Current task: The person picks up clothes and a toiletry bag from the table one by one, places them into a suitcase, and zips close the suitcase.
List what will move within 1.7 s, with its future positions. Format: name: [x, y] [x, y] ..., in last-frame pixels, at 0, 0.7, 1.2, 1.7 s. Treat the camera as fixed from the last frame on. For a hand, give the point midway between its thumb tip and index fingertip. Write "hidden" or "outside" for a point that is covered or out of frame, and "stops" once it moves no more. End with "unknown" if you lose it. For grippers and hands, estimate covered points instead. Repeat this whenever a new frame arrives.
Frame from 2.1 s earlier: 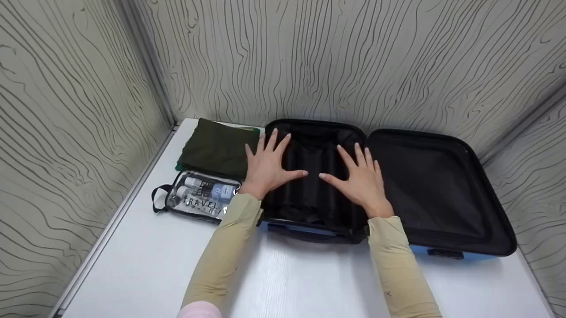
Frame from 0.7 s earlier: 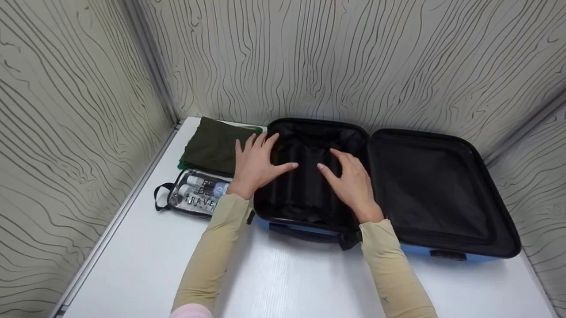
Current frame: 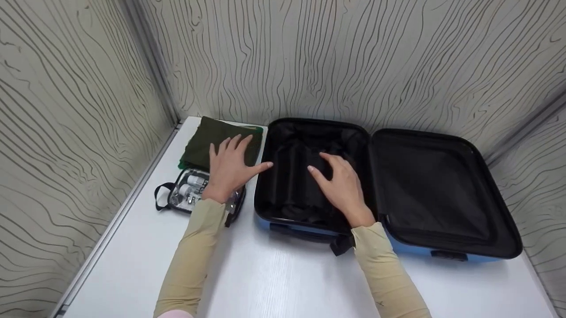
left hand: [268, 157] [247, 160] [230, 160] [216, 162]
right hand: [322, 168] [301, 179] [287, 185] [275, 179]

